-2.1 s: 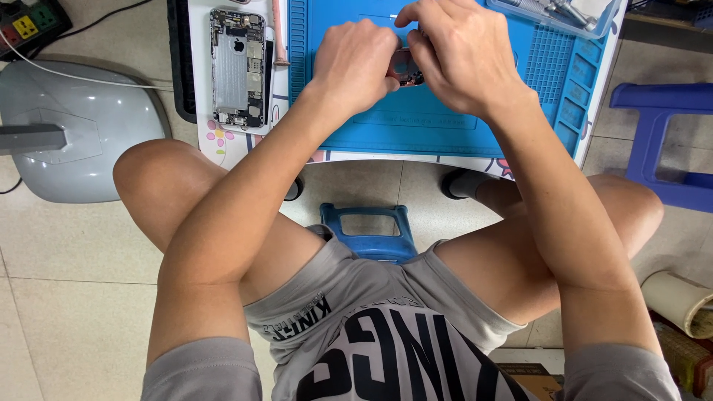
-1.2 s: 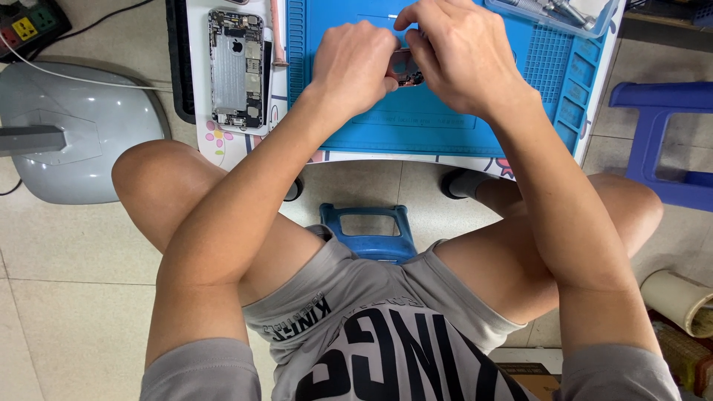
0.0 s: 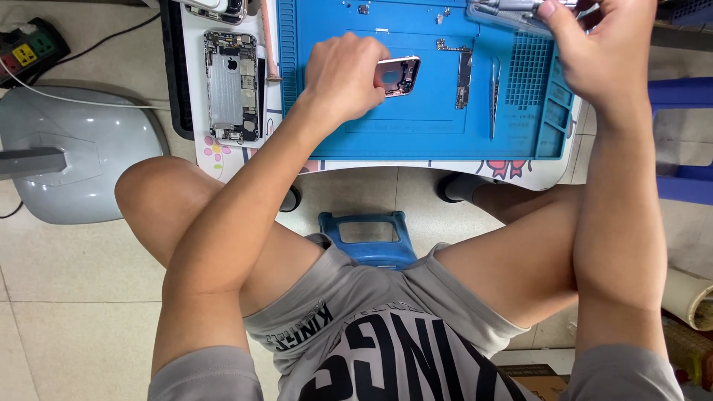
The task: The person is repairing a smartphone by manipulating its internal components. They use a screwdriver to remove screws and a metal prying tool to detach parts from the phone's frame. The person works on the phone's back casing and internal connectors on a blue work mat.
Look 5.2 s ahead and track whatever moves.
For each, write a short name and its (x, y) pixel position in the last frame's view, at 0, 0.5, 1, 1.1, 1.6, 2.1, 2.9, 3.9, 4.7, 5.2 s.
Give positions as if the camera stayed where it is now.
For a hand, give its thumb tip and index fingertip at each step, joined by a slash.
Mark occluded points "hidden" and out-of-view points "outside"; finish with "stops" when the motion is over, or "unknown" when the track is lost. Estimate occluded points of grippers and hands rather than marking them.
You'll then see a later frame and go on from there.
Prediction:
rose gold phone back casing: (390, 77) (400, 73) (403, 74) (402, 75) (402, 82) (403, 88) (389, 81) (382, 66) (395, 61) (413, 70)
left hand: (369, 84)/(372, 87) (404, 96)/(381, 87) (414, 93)/(402, 85) (414, 91)/(403, 84) (420, 100)/(416, 86) (421, 105)/(425, 80) (399, 99)/(376, 85) (368, 86)/(384, 23) (400, 83)/(394, 34) (401, 82)/(410, 48)

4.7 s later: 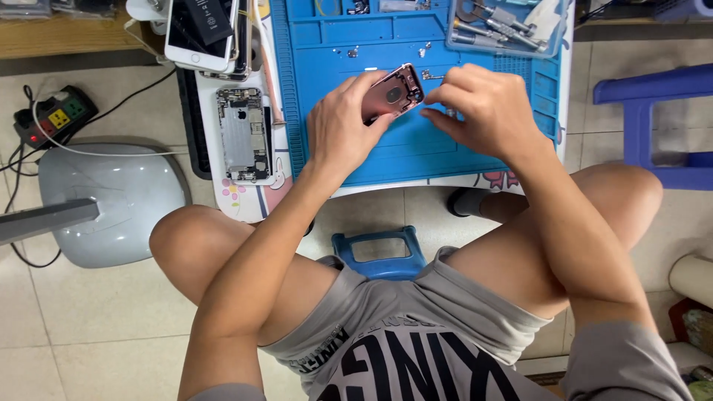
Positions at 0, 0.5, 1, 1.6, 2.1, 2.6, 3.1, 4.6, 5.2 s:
rose gold phone back casing: (387, 97) (405, 102) (409, 111) stops
metal tweezers: hidden (481, 114) (508, 97) (569, 85) (551, 94) (549, 94) (549, 93) (438, 127) (439, 130)
left hand: (394, 116)/(383, 75) (395, 113)/(399, 84) (397, 122)/(403, 102) (399, 121)/(403, 104) (403, 118)/(400, 105) (404, 120)/(400, 104) (404, 120)/(400, 104) (394, 114)/(396, 97) (395, 114)/(396, 98)
right hand: (424, 102)/(435, 101) (474, 110)/(489, 114) (508, 108)/(519, 97) (545, 87)/(541, 93) (531, 83)/(526, 95) (529, 83)/(524, 98) (530, 83)/(524, 98) (421, 125)/(421, 125) (420, 127)/(420, 125)

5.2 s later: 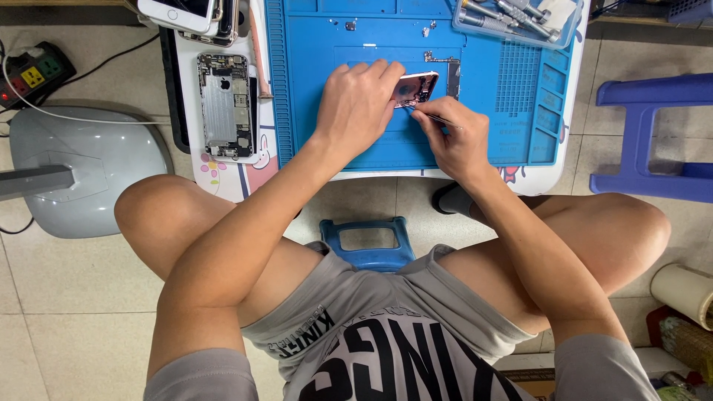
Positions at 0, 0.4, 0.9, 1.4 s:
metal tweezers: (436, 117) (434, 118) (437, 115) (516, 91)
right hand: (416, 112)/(417, 110) (414, 112)/(416, 111) (419, 110)/(419, 109) (504, 75)/(502, 67)

